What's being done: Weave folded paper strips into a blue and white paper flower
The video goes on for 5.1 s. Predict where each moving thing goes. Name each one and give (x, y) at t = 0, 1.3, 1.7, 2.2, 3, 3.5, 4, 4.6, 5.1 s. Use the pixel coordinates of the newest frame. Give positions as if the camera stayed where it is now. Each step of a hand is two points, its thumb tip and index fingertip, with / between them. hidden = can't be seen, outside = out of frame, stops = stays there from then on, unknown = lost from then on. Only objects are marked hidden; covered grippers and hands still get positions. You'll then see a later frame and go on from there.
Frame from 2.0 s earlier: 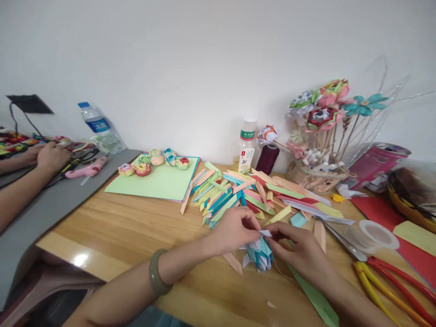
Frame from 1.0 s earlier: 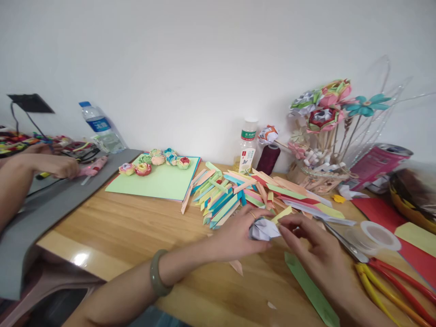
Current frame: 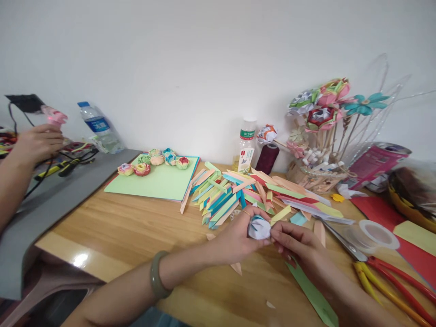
blue and white paper flower: (259, 228) (269, 247) (264, 244) (264, 241) (263, 253) (264, 250) (268, 253) (265, 254) (265, 254)
left hand: (274, 241)/(268, 219) (276, 243)/(270, 231) (270, 239)/(260, 230) (268, 226)/(257, 225) (267, 234)/(267, 233) (262, 219)/(267, 218) (274, 234)/(266, 236) (273, 239)/(262, 232) (273, 239)/(260, 232)
right hand: (270, 229)/(274, 243) (268, 230)/(263, 223) (267, 229)/(268, 234) (274, 225)/(272, 227) (270, 232)/(274, 241) (275, 232)/(275, 238) (270, 234)/(272, 238) (265, 241)/(270, 242) (264, 239)/(270, 241)

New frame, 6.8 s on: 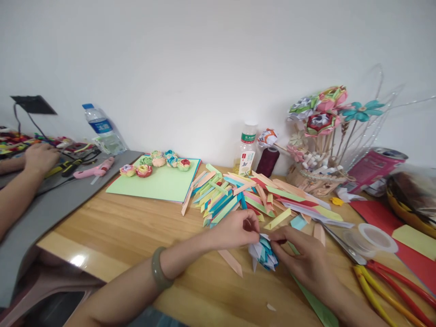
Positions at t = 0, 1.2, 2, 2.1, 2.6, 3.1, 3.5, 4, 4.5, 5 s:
blue and white paper flower: (263, 252) (259, 237) (262, 230) (263, 232) (256, 299) (264, 245) (269, 238) (265, 240) (265, 249) (270, 251)
left hand: (259, 239)/(259, 232) (264, 247)/(262, 230) (279, 251)/(264, 218) (278, 245)/(270, 221) (268, 221)/(265, 219) (257, 208)/(255, 205) (268, 238)/(266, 225) (262, 233)/(261, 227) (269, 238)/(262, 233) (272, 236)/(265, 232)
right hand: (273, 240)/(271, 244) (262, 239)/(266, 252) (271, 226)/(261, 225) (271, 227)/(260, 222) (270, 226)/(266, 227) (254, 256)/(252, 231) (260, 248)/(264, 218) (268, 234)/(259, 223) (265, 234)/(266, 238) (270, 233)/(269, 237)

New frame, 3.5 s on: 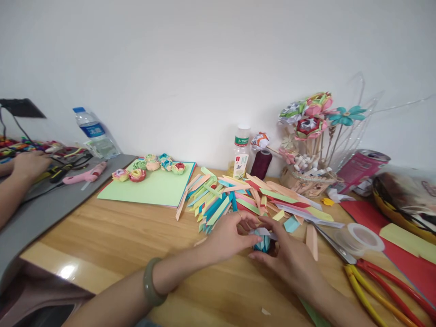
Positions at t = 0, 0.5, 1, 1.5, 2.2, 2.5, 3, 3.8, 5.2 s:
blue and white paper flower: (262, 241) (259, 243) (259, 252) (263, 254) (261, 257) (260, 256) (260, 255) (254, 233) (255, 229)
left hand: (261, 241)/(260, 227) (256, 236)/(255, 230) (262, 241)/(255, 236) (264, 239)/(258, 235) (268, 245)/(258, 238) (264, 242)/(256, 237) (255, 238)/(254, 239) (263, 253)/(261, 225) (266, 251)/(263, 214)
right hand: (254, 251)/(258, 220) (261, 237)/(253, 226) (258, 237)/(259, 240) (263, 236)/(263, 240) (260, 240)/(263, 240) (260, 237)/(264, 243) (264, 239)/(261, 238) (274, 234)/(268, 235) (264, 227)/(259, 219)

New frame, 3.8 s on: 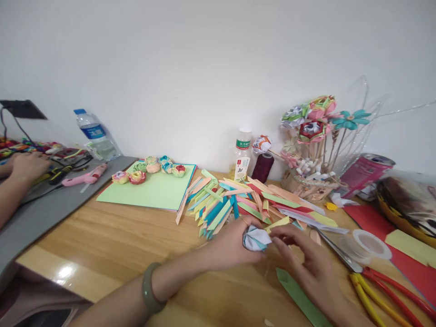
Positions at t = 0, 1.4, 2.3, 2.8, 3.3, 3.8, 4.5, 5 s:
blue and white paper flower: (256, 239) (257, 234) (261, 239) (261, 242) (261, 242) (263, 243) (263, 245) (264, 247)
left hand: (265, 260)/(263, 230) (269, 259)/(266, 219) (266, 253)/(271, 231) (271, 253)/(273, 232) (270, 253)/(275, 231) (271, 249)/(275, 229) (264, 236)/(267, 230) (265, 240)/(267, 232)
right hand: (277, 241)/(270, 241) (267, 233)/(261, 224) (270, 246)/(265, 228) (274, 247)/(264, 231) (273, 250)/(266, 232) (280, 248)/(268, 242) (273, 239)/(266, 231) (272, 241)/(266, 233)

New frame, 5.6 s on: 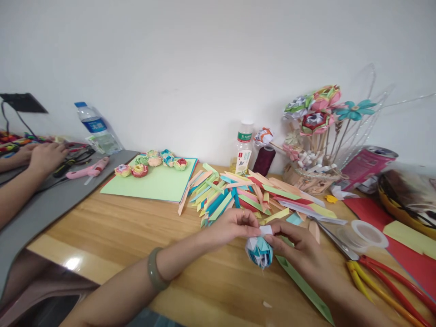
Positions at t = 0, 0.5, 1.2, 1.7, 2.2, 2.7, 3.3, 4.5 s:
blue and white paper flower: (260, 249) (260, 251) (261, 246) (263, 247) (255, 226) (255, 226) (255, 222) (263, 256)
left hand: (267, 233)/(256, 231) (267, 237)/(259, 233) (266, 231)/(262, 224) (270, 244)/(273, 225) (257, 233)/(262, 214) (261, 237)/(260, 218) (273, 248)/(256, 213) (273, 243)/(273, 239)
right hand: (265, 235)/(264, 242) (260, 237)/(260, 240) (262, 231)/(258, 233) (270, 235)/(263, 235) (269, 224)/(268, 236) (262, 228)/(265, 243) (268, 226)/(275, 238) (263, 230)/(267, 238)

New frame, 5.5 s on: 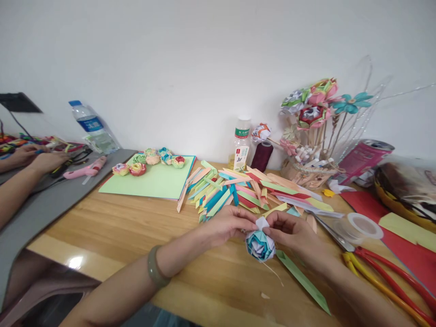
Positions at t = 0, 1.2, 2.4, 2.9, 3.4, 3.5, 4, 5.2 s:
blue and white paper flower: (260, 243) (262, 243) (253, 223) (253, 222) (265, 219) (264, 221) (263, 221) (251, 222)
left hand: (261, 228)/(260, 225) (270, 235)/(272, 224) (273, 244)/(257, 218) (270, 242)/(252, 206) (262, 233)/(263, 207) (268, 237)/(270, 211) (271, 240)/(269, 211) (255, 206)/(256, 217)
right hand: (260, 227)/(266, 231) (273, 232)/(264, 233) (261, 221)/(265, 234) (261, 239)/(251, 210) (263, 229)/(266, 202) (264, 231)/(268, 198) (264, 226)/(259, 199) (261, 225)/(263, 231)

